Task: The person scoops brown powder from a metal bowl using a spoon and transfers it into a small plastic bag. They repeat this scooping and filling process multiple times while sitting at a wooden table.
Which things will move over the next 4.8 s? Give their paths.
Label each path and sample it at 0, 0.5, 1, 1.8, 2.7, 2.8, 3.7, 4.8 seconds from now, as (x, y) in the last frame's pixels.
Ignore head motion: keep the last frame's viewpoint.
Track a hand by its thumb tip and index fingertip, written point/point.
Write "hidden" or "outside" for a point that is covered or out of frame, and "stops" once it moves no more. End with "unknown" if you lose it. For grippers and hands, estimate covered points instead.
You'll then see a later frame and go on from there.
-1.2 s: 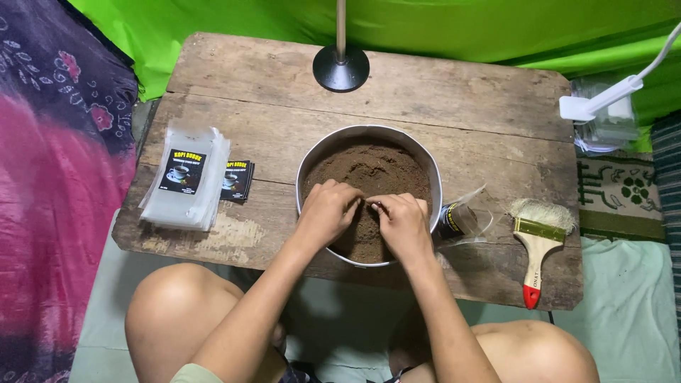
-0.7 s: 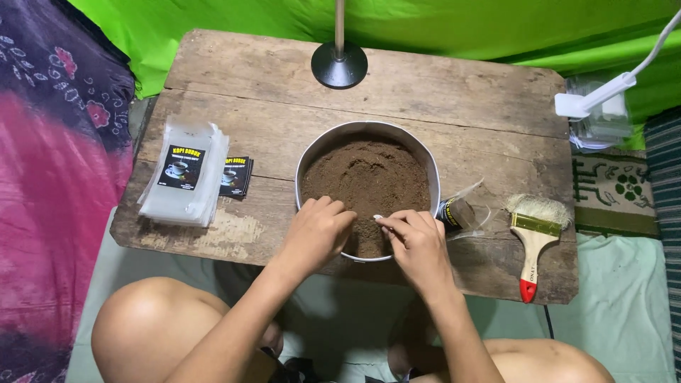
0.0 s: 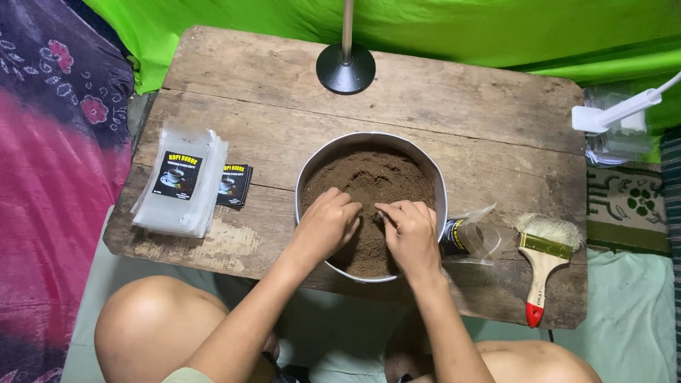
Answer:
small white plastic spoon: (379, 213) (380, 179) (377, 224) (377, 222) (379, 202) (379, 208) (376, 220) (380, 201)
left hand: (357, 215)/(355, 215) (351, 180)/(354, 175) (356, 226)/(360, 217) (356, 224)/(360, 219) (358, 193)/(364, 192) (360, 203)/(365, 201) (346, 236)/(351, 231) (353, 197)/(356, 196)
right hand: (386, 215)/(377, 210) (384, 191)/(379, 183) (382, 227)/(377, 221) (385, 227)/(378, 219) (383, 203)/(376, 200) (382, 207)/(376, 204) (384, 230)/(378, 222) (385, 212)/(380, 204)

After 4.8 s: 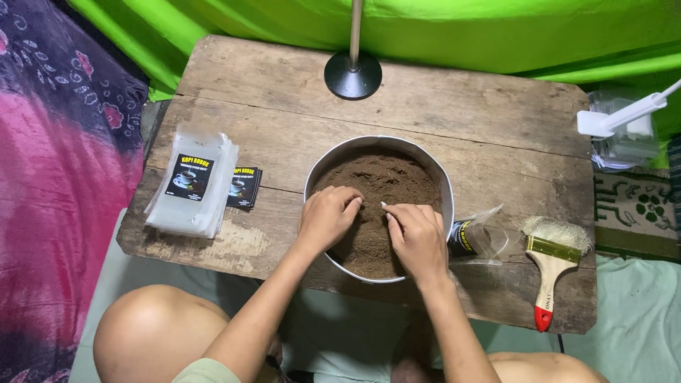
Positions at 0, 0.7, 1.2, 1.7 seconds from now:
small white plastic spoon: (384, 205) (379, 215) (382, 228) (378, 229)
small white plastic spoon: hidden (352, 204) (356, 218) (356, 218)
left hand: (357, 202)/(360, 201) (351, 196)/(357, 200) (351, 208)/(359, 213) (354, 211)/(361, 216)
right hand: (389, 216)/(383, 209) (395, 221)/(384, 213) (398, 231)/(387, 226) (404, 243)/(386, 236)

